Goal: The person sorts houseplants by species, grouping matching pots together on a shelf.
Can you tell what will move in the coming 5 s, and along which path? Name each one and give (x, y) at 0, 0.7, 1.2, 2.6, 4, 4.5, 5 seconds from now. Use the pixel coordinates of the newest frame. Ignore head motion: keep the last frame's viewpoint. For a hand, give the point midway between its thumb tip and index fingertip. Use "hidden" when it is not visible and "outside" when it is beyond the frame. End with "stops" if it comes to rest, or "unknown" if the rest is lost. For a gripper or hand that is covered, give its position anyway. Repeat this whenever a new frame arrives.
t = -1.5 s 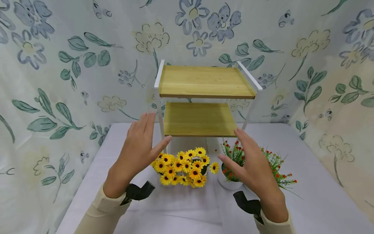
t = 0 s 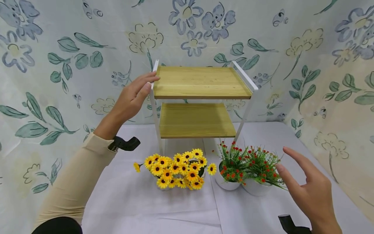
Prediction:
right hand: (286, 159) (297, 166) (301, 173) (285, 186) (266, 172) stops

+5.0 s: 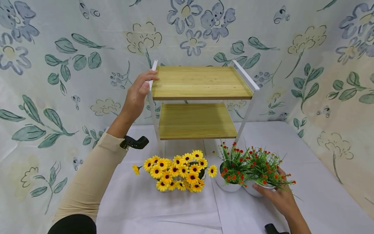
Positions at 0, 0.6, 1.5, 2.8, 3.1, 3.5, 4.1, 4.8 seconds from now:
red-flowered plant in ribbed white pot: (261, 173) (261, 173) (277, 174) (302, 160) (306, 153) (310, 141) (323, 116) (290, 80)
right hand: (268, 174) (270, 176) (282, 174) (309, 160) (313, 154) (318, 143) (327, 115) (299, 83)

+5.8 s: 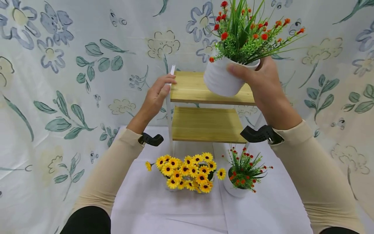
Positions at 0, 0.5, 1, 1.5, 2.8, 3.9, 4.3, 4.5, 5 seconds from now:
red-flowered plant in ribbed white pot: (235, 55) (214, 54) (202, 52) (198, 53) (193, 60) stops
right hand: (238, 58) (222, 56) (208, 54) (205, 55) (199, 62) (199, 61) (211, 61) (217, 63) (227, 72)

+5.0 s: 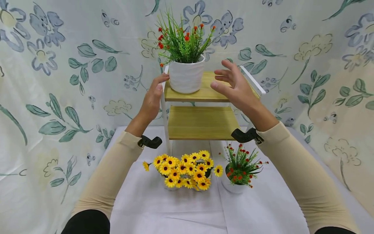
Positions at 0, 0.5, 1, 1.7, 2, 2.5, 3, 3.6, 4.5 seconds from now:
right hand: (220, 70) (239, 82) (259, 109) (268, 132) (268, 139) (268, 150) (269, 154) (268, 160) (266, 167)

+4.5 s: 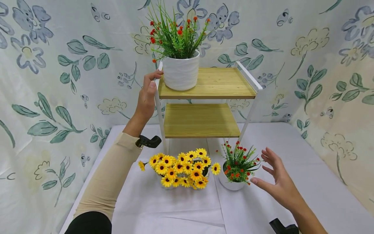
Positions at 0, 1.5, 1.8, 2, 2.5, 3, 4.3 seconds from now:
right hand: (263, 164) (254, 174) (249, 175) (247, 174) (244, 173) (243, 173) (241, 173)

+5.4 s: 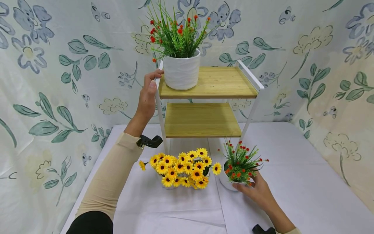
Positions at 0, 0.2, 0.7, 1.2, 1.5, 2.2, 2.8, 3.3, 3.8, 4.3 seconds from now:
red-flowered plant in smooth white pot: (238, 168) (239, 168) (243, 167) (247, 162) (247, 160) (249, 151) (251, 144) (256, 139) (262, 136) (268, 128)
right hand: (243, 173) (244, 173) (249, 172) (251, 168) (251, 166) (252, 157) (255, 150) (259, 146) (265, 143) (272, 134)

